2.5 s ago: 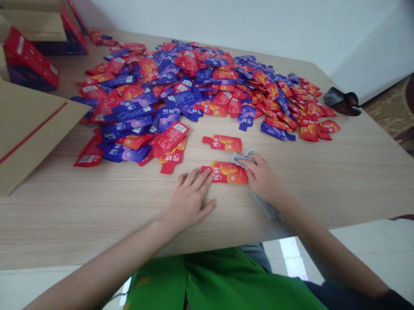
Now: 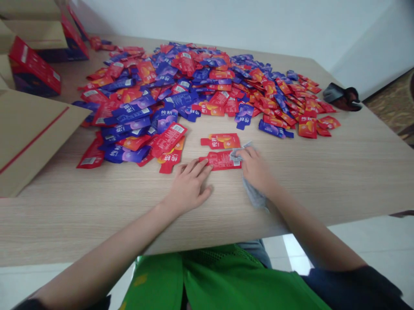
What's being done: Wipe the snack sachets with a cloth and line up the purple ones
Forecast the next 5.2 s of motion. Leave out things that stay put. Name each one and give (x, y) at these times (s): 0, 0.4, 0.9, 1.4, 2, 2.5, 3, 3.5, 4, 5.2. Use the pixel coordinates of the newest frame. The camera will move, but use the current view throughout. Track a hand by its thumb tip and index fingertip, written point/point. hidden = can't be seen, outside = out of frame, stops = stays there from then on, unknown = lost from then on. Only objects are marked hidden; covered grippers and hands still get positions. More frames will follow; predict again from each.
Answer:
grey cloth: (251, 179) (211, 159) (263, 184) (269, 185) (266, 151) (253, 152) (253, 152) (253, 152) (253, 152) (258, 146)
red sachet: (223, 160) (234, 161) (228, 162) (227, 161) (225, 139) (214, 66) (208, 57) hidden hidden hidden
purple sachet: (244, 115) (244, 115) (244, 115) (244, 115) (244, 115) (244, 115) (244, 115) (240, 114) (246, 118) (219, 181)
left hand: (211, 185)/(213, 167) (214, 189)/(214, 173) (212, 190)/(216, 172) (211, 184)/(215, 171) (215, 146)/(220, 141) (205, 70)/(214, 66) (202, 65)/(203, 60) (227, 92)/(232, 98) (237, 104)/(233, 117) (209, 206)/(211, 182)
right hand: (245, 160)/(234, 155) (212, 164)/(204, 161) (253, 165)/(242, 163) (259, 167)/(250, 165) (245, 153)/(238, 140) (220, 63)/(210, 58) (215, 61)/(212, 55) (237, 118)/(243, 108) (248, 114)/(252, 107) (258, 144)/(251, 135)

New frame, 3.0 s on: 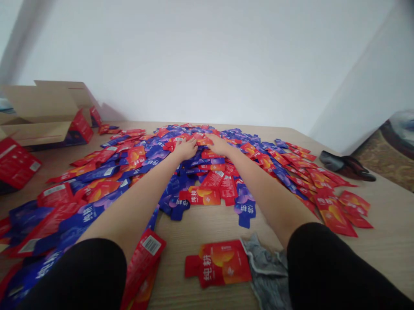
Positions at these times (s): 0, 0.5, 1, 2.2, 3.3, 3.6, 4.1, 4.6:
grey cloth: (268, 271) (268, 271) (268, 271) (291, 276) outside outside outside outside
purple sachet: (245, 203) (245, 203) (270, 287) outside outside outside outside outside
left hand: (197, 147)/(199, 142) (225, 184)/(232, 187) (246, 239)/(241, 242) outside outside outside outside outside
right hand: (210, 144)/(207, 139) (242, 205)/(246, 189) (268, 257)/(267, 229) (297, 299)/(275, 267) outside outside outside unknown

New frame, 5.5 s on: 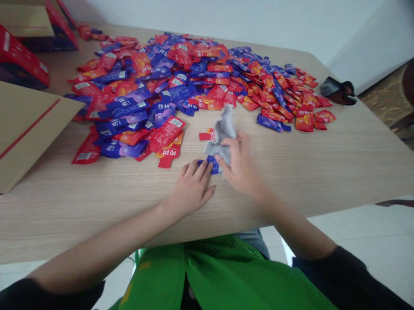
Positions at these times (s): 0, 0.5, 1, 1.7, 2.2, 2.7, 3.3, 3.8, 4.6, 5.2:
grey cloth: (224, 138) (247, 149) (248, 147) (253, 164) (253, 164) (253, 164) (253, 164) (256, 148) (216, 155) (235, 154)
purple sachet: (213, 164) (224, 162) (225, 162) (220, 130) (201, 48) hidden hidden hidden hidden hidden
red sachet: (210, 135) (210, 135) (210, 135) (210, 135) (210, 135) (210, 135) (224, 162) (224, 159) (224, 158) (218, 159)
left hand: (214, 188)/(211, 168) (207, 180)/(211, 166) (206, 178)/(211, 166) (208, 134)/(213, 129) (191, 49)/(200, 40) (202, 77)/(210, 75) (210, 176)/(219, 164) (210, 190)/(216, 171) (211, 193)/(214, 168) (215, 164)/(209, 153)
right hand: (221, 156)/(223, 144) (246, 153)/(243, 146) (251, 159)/(247, 153) (230, 128)/(226, 124) (211, 52)/(203, 42) (221, 98)/(215, 96) (230, 171)/(228, 151) (254, 142)/(250, 134) (221, 160)/(212, 152) (237, 158)/(234, 151)

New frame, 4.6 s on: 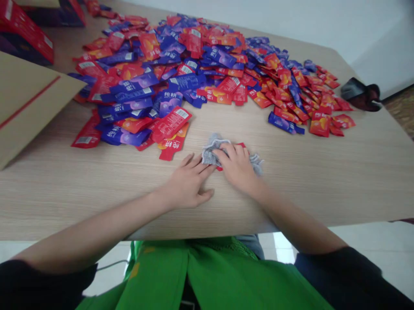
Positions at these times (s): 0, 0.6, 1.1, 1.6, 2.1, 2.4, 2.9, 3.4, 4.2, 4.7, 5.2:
grey cloth: (220, 152) (240, 153) (274, 157) (218, 157) (220, 166) (254, 159) (257, 158) stops
red sachet: (230, 157) (222, 158) (232, 164) (219, 173) (235, 160) (228, 164) (227, 148) (219, 13) hidden hidden hidden
purple sachet: hidden hidden hidden hidden hidden hidden hidden hidden (291, 91) (279, 84) (213, 159)
left hand: (212, 193)/(217, 167) (219, 162)/(213, 149) (212, 168)/(220, 159) (214, 184)/(215, 170) (214, 182)/(216, 168) (221, 172)/(217, 162) (217, 152)/(224, 143) (213, 14)/(219, 2) (275, 71)/(274, 75) (265, 80)/(268, 82) (223, 166)/(219, 165)
right hand: (226, 158)/(217, 149) (243, 159)/(240, 150) (277, 147)/(274, 140) (218, 163)/(211, 158) (232, 168)/(221, 164) (266, 164)/(253, 159) (239, 150)/(229, 145) (231, 19)/(221, 4) (289, 97)/(293, 98) (284, 83)/(274, 82) (220, 152)/(215, 158)

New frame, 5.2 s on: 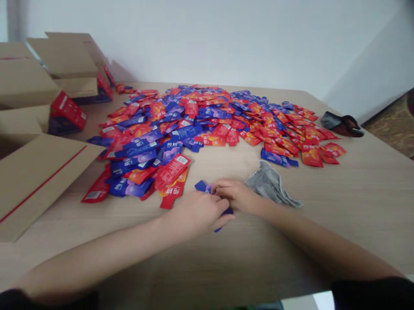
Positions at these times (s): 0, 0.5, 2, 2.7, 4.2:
grey cloth: (270, 183) (262, 190) (229, 189) (263, 197) (232, 188)
purple sachet: (213, 203) (220, 202) (225, 205) (232, 185) (215, 199)
left hand: (224, 211)/(220, 210) (208, 211)/(212, 192) (213, 221)/(215, 205) (225, 204)/(221, 198) (200, 209)/(202, 194)
right hand: (220, 194)/(215, 202) (259, 196)/(259, 182) (238, 200)/(227, 191) (263, 188)/(254, 182) (234, 195)/(224, 189)

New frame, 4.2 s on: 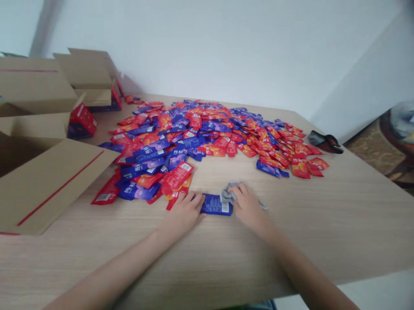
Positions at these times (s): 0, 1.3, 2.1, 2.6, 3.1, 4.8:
grey cloth: (233, 194) (252, 184) hidden hidden hidden hidden
purple sachet: (216, 205) (219, 203) (210, 102) hidden hidden hidden
left hand: (203, 214)/(204, 200) (196, 203)/(210, 199) (195, 102)/(201, 103) (187, 103)/(185, 99) (199, 111)/(194, 104) unknown
right hand: (234, 201)/(225, 195) (238, 215)/(234, 192) (221, 110)/(214, 106) (210, 106)/(212, 96) (204, 106)/(201, 105) (201, 110)/(199, 100)

